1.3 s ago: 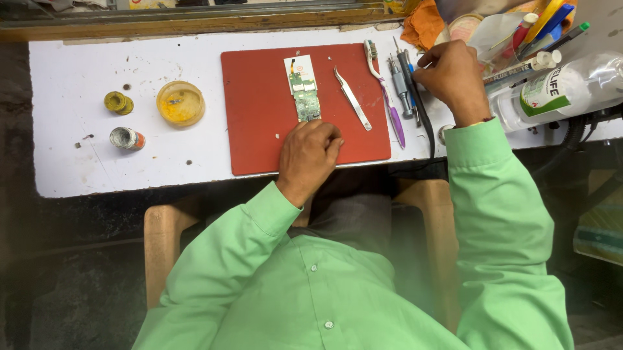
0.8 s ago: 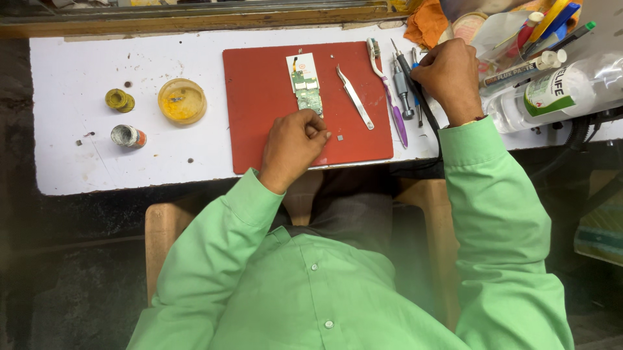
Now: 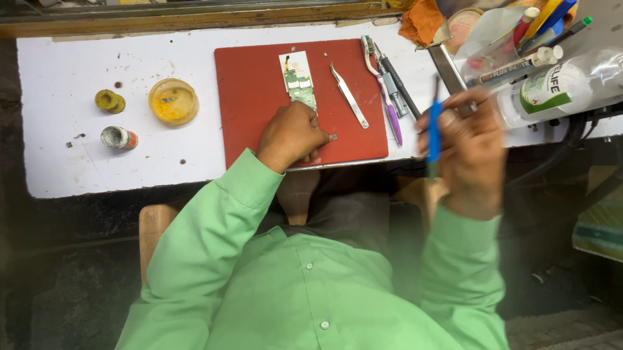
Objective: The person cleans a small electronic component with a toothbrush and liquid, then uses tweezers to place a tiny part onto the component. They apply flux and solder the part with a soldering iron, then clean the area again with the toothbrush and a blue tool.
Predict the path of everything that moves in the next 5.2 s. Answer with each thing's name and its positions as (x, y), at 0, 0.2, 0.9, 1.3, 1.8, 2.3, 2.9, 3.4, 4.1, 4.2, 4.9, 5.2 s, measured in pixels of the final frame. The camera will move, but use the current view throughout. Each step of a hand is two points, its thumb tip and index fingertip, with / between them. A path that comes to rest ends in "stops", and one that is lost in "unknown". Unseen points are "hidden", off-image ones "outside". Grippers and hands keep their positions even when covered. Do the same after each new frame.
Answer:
blue-handled scraper knife: (434, 131) (401, 152) (371, 155) (373, 155) (377, 154) (375, 151) (374, 150) (375, 156) (381, 151) (375, 148) stops
right hand: (445, 116)/(454, 102) (409, 145)/(406, 124) (353, 145)/(355, 133) stops

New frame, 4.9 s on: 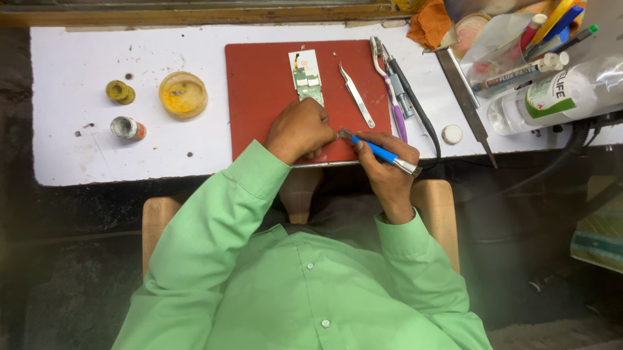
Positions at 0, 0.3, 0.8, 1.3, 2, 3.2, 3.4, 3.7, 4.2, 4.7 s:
blue-handled scraper knife: (378, 152) (378, 154) (383, 151) (380, 154) (382, 155) (382, 155) (398, 148) (395, 151) (384, 154) (387, 149)
right hand: (362, 145)/(362, 137) (361, 145)/(361, 138) (363, 141)/(363, 134) (361, 146)/(362, 138) (363, 143)/(365, 137) (364, 145)/(365, 138) (377, 138)/(376, 132) (378, 140)/(378, 132) (364, 145)/(365, 138) (368, 140)/(369, 131)

